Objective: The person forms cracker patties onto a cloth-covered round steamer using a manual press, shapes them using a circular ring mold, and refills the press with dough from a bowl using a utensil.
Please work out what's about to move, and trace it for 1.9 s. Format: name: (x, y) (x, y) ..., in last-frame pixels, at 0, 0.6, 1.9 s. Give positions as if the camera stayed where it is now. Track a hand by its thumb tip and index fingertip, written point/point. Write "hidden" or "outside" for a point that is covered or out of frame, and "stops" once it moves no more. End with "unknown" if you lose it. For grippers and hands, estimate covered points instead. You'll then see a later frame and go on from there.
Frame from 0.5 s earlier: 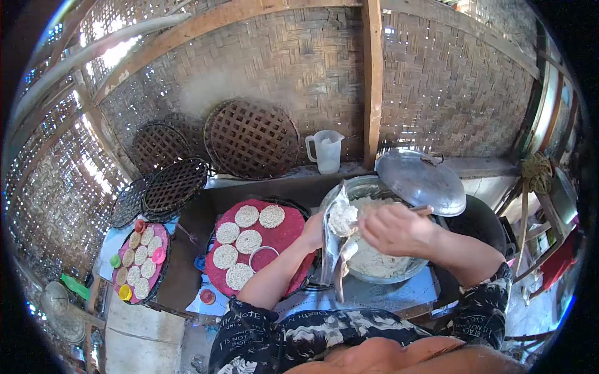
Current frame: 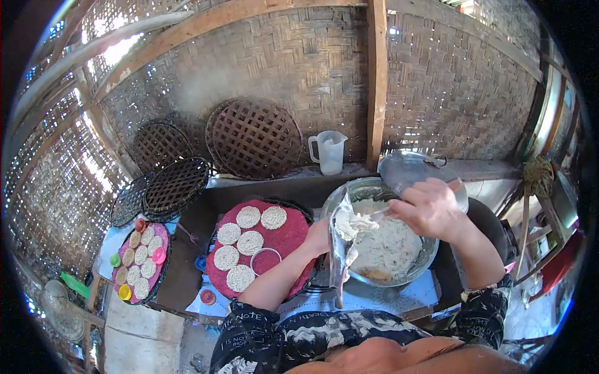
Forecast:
metal manual dough press: (339, 238) (326, 234) (327, 236)
dough spatula: (385, 211) (386, 199) (388, 202)
left hand: (347, 232)/(345, 222) (335, 212)/(342, 209) (334, 223)/(337, 216)
right hand: (402, 215)/(402, 209) (414, 205)/(416, 194) (419, 207)/(422, 196)

